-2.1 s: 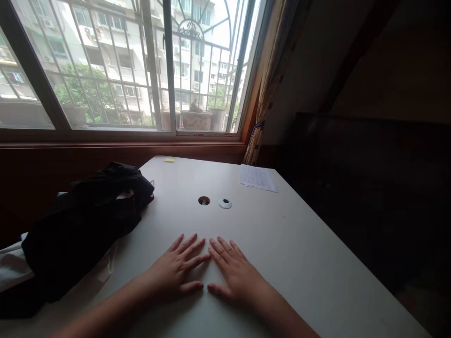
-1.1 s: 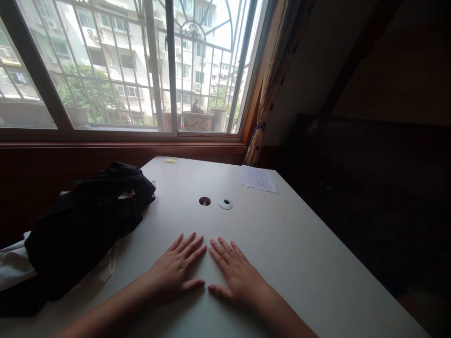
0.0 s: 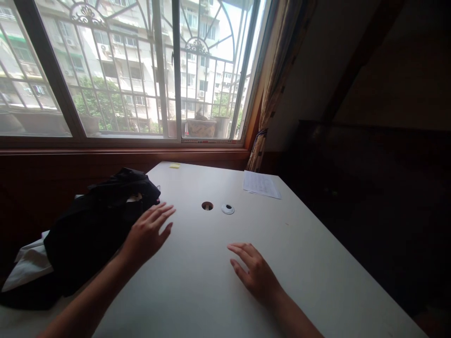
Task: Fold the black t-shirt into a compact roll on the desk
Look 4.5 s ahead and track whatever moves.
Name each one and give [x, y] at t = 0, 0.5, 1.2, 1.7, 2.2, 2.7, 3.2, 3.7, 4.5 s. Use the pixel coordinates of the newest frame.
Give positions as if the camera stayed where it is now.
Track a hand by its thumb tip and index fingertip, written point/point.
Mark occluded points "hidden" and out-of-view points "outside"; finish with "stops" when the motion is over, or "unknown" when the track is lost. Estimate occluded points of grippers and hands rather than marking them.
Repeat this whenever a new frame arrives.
black printed t-shirt: [95, 233] [107, 223] [219, 265] [245, 259] [239, 259] [241, 276] [238, 281] [236, 274] [241, 281]
left hand: [171, 223]/[177, 210] [122, 198]/[122, 196] [237, 259]/[247, 248] [197, 242]/[203, 231] unknown
right hand: [235, 260]/[227, 248] [235, 263]/[227, 251] [251, 250]/[249, 235] [302, 232]/[299, 225] [252, 252]/[245, 246] [305, 229]/[301, 228] [289, 231]/[287, 227] [289, 234]/[287, 233] [290, 239]/[287, 238]

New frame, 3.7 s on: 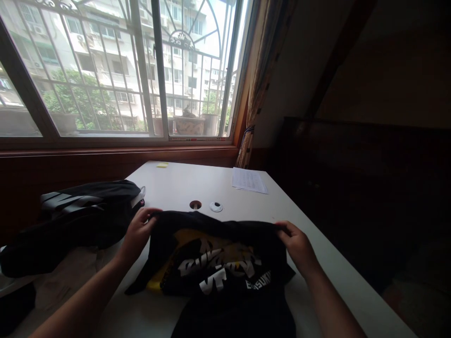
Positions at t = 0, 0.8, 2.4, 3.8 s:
black printed t-shirt: [222, 272] [227, 279] [226, 274] [213, 286]
left hand: [160, 216]/[162, 212] [169, 226]/[171, 223] [188, 260]/[199, 261] unknown
right hand: [273, 229]/[271, 227] [274, 233]/[272, 232] [255, 242]/[253, 232] [247, 256]/[241, 248]

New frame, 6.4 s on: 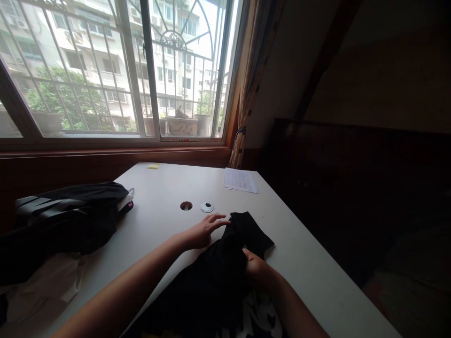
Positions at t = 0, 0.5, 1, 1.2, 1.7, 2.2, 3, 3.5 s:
black printed t-shirt: [211, 286] [226, 281] [214, 275] [217, 282] [215, 281] [211, 279] [200, 281] [211, 275]
left hand: [204, 236]/[231, 224] [205, 227]/[209, 224] [167, 209]/[169, 203] [161, 230]/[165, 213] [169, 273]/[178, 260] [152, 244]/[160, 244] [136, 228]/[145, 226] [135, 225]/[138, 219]

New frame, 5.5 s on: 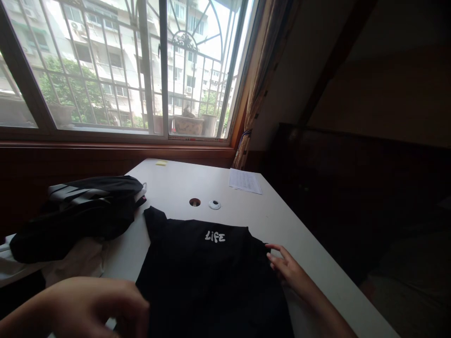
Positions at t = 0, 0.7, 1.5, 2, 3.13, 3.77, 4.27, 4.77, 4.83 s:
black printed t-shirt: [211, 282] [205, 278] [202, 270] [203, 266] [208, 248] [206, 259] [207, 265] [205, 270] [205, 270]
left hand: outside [163, 229]/[163, 224] [172, 218]/[173, 212] [180, 217]/[179, 218] [191, 250]/[199, 236] [195, 321]/[210, 286] unknown
right hand: [268, 253]/[264, 248] [266, 230]/[266, 229] [270, 224]/[264, 218] [264, 237]/[265, 235] [228, 243]/[224, 228] [236, 276]/[229, 252] [257, 311]/[251, 292] [259, 291]/[256, 290] [256, 272]/[252, 272]

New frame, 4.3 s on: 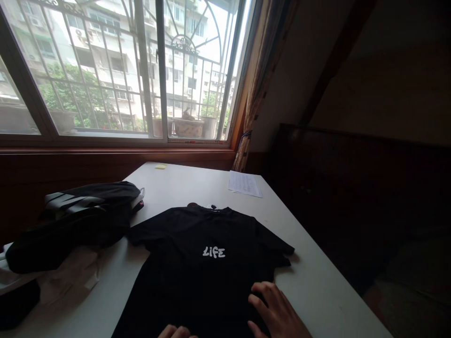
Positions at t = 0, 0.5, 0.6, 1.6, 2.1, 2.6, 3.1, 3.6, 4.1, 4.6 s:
black printed t-shirt: [204, 272] [201, 279] [201, 278] [199, 267] [198, 261] stops
right hand: [253, 322]/[247, 302] [255, 302]/[252, 300] [253, 281]/[248, 282] [220, 210]/[219, 211] [210, 216]/[208, 218] [210, 216]/[206, 216] [207, 222]/[204, 213] [218, 232]/[213, 218] [225, 226]/[222, 213] [223, 229]/[219, 216]

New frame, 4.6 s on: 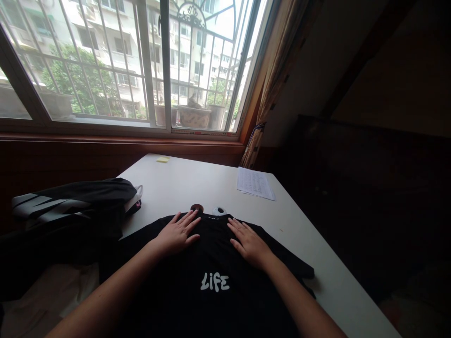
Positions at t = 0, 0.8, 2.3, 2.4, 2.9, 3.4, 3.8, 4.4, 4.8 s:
left hand: [200, 237]/[202, 218] [199, 236]/[202, 218] [200, 232]/[202, 216] [200, 232]/[202, 216] [200, 232]/[202, 216] [221, 234]/[229, 226] [268, 249]/[268, 234] [267, 244]/[267, 229] [263, 239]/[262, 225]
right hand: [232, 241]/[227, 224] [231, 241]/[224, 226] [302, 248]/[308, 257] [302, 258]/[306, 269] [304, 257]/[302, 260] [304, 284]/[309, 271] [311, 291]/[315, 275] [312, 288]/[314, 305] [311, 288]/[309, 284]

